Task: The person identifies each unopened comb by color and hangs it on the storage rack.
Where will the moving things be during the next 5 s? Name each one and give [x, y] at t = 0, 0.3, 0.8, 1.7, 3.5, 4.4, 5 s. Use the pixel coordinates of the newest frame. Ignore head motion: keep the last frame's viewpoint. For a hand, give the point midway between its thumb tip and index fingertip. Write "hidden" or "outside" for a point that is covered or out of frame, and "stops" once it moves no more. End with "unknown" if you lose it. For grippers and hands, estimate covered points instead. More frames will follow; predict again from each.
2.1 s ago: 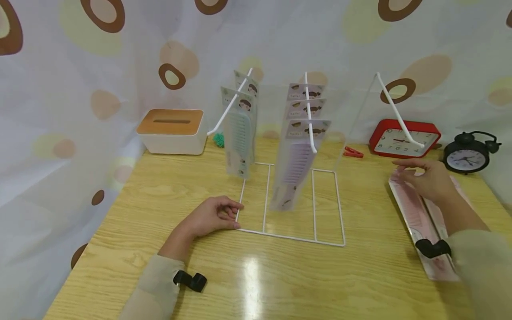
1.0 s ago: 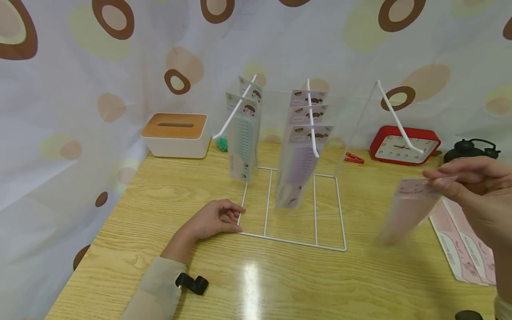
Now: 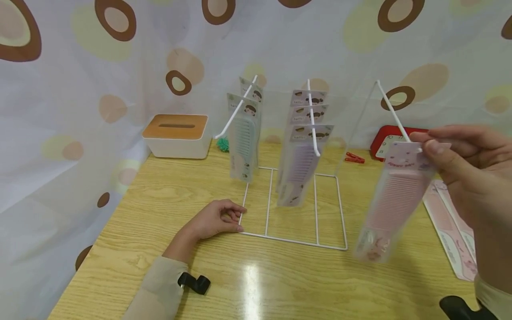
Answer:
pink comb in clear packaging: [396, 200] [383, 180] [366, 140] [359, 133] stops
pink comb in clear packaging: [446, 231] [446, 231] [446, 231] [446, 231] [446, 234] [428, 246] [405, 207]
right hand: [427, 140] [407, 124] [389, 93] [408, 97] [417, 183] [422, 181] [442, 168]

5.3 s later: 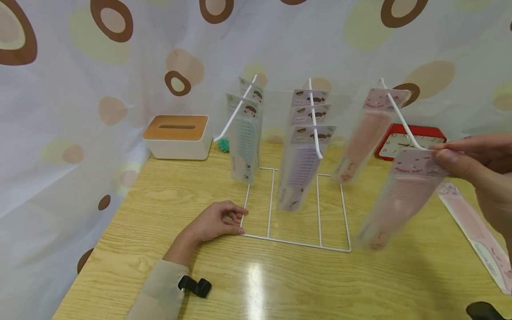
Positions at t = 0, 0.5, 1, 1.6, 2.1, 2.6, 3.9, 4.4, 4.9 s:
pink comb in clear packaging: [401, 200] [397, 190] [379, 166] [371, 156] [369, 151] stops
pink comb in clear packaging: [474, 233] [474, 233] [474, 233] [474, 233] [474, 233] [474, 233] [462, 243] [465, 237] hidden
right hand: [441, 152] [435, 146] [412, 119] [410, 111] [435, 127] [441, 171] [435, 187] [471, 162] unknown

